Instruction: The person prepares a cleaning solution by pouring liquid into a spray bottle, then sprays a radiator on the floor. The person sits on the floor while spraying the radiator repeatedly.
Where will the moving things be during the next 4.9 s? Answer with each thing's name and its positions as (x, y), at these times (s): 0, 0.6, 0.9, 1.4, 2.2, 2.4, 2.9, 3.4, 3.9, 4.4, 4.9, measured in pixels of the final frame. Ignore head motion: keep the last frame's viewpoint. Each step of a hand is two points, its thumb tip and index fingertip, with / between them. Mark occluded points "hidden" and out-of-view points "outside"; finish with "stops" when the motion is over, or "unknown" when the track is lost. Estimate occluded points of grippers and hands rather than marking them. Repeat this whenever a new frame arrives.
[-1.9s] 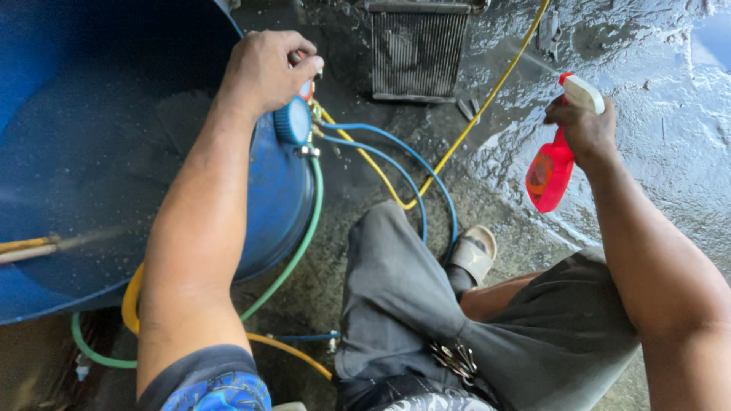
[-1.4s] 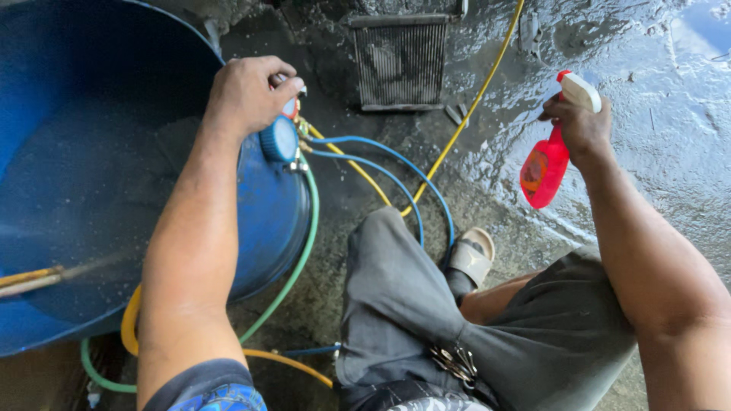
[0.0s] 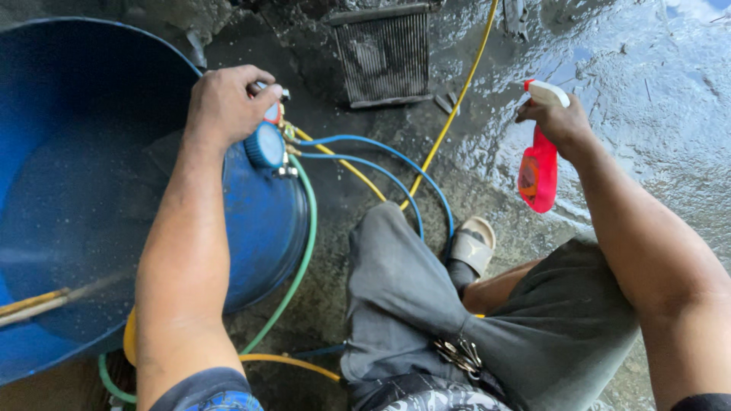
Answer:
red spray bottle with white trigger head: (541, 158) (536, 156) (531, 146) (522, 155) (507, 151) (499, 147) (506, 144) (504, 147) (500, 151) (493, 145) (475, 144)
left hand: (278, 88)/(269, 79) (278, 89)/(269, 80) (281, 89)/(271, 80) (282, 92)/(275, 83) (283, 92)/(274, 82) (283, 91)/(273, 82) (285, 93)/(276, 83) (284, 92)/(276, 81) (283, 93)/(275, 83) (279, 84)/(272, 71) (434, 159)/(403, 104)
right hand: (524, 114)/(525, 103) (507, 126)/(513, 114) (503, 122)/(499, 105) (484, 116)/(497, 112) (468, 113)/(478, 107) (463, 110)/(476, 105) (469, 106)/(483, 100) (465, 109)/(478, 107) (462, 113)/(470, 105) (454, 121)/(461, 108) (427, 112)/(441, 103)

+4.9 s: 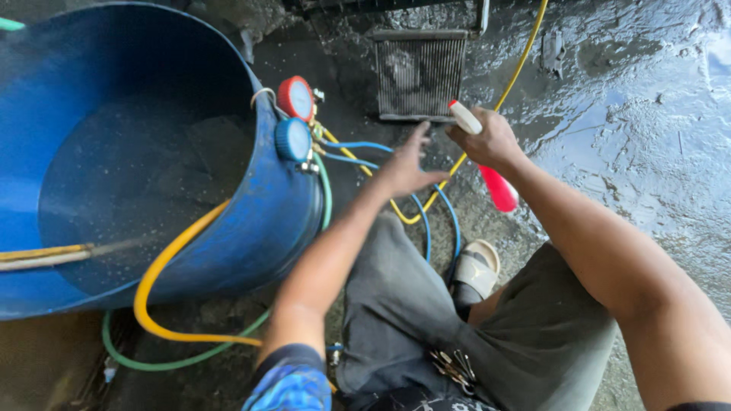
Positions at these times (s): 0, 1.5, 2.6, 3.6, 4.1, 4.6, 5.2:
red spray bottle with white trigger head: (490, 169) (408, 162) (401, 168) (411, 168) (413, 171) (415, 174) (422, 176)
left hand: (448, 177)/(426, 121) (422, 115)/(416, 122) (418, 122)/(412, 129) (431, 127)/(423, 131) (436, 130)/(425, 133) (438, 137)/(427, 137) (448, 138)/(436, 137)
right hand: (448, 132)/(463, 125) (480, 153)/(495, 138) (467, 153)/(479, 135) (462, 157)/(474, 140) (461, 160)/(472, 145) (461, 166)/(471, 150) (465, 167)/(473, 147)

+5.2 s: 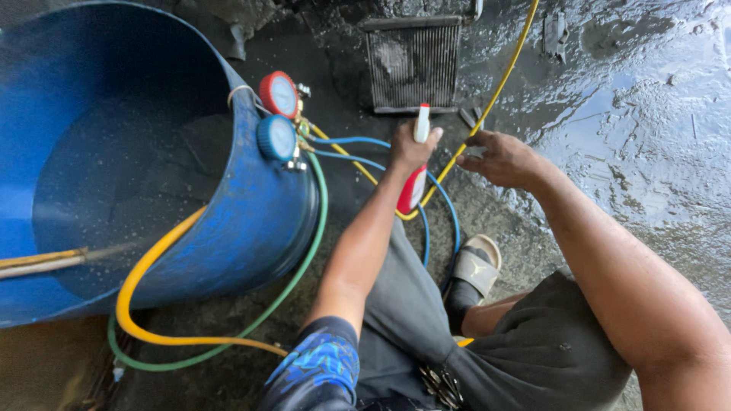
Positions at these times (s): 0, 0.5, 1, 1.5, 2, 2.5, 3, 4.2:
red spray bottle with white trigger head: (416, 171) (420, 171) (425, 172) (420, 176) (414, 196) (407, 195) (401, 192) (425, 196)
left hand: (442, 131)/(430, 130) (448, 131)/(436, 131) (453, 134)/(443, 132) (449, 137)/(439, 134) (439, 157)/(427, 157) (420, 154)/(411, 160) (414, 151)/(405, 154) (452, 165)/(442, 159)
right hand: (457, 161)/(467, 139) (459, 164)/(465, 145) (460, 170)/(470, 149) (458, 174)/(467, 155) (453, 176)/(461, 158) (447, 177)/(457, 159) (447, 179)/(458, 163) (466, 184)/(476, 167)

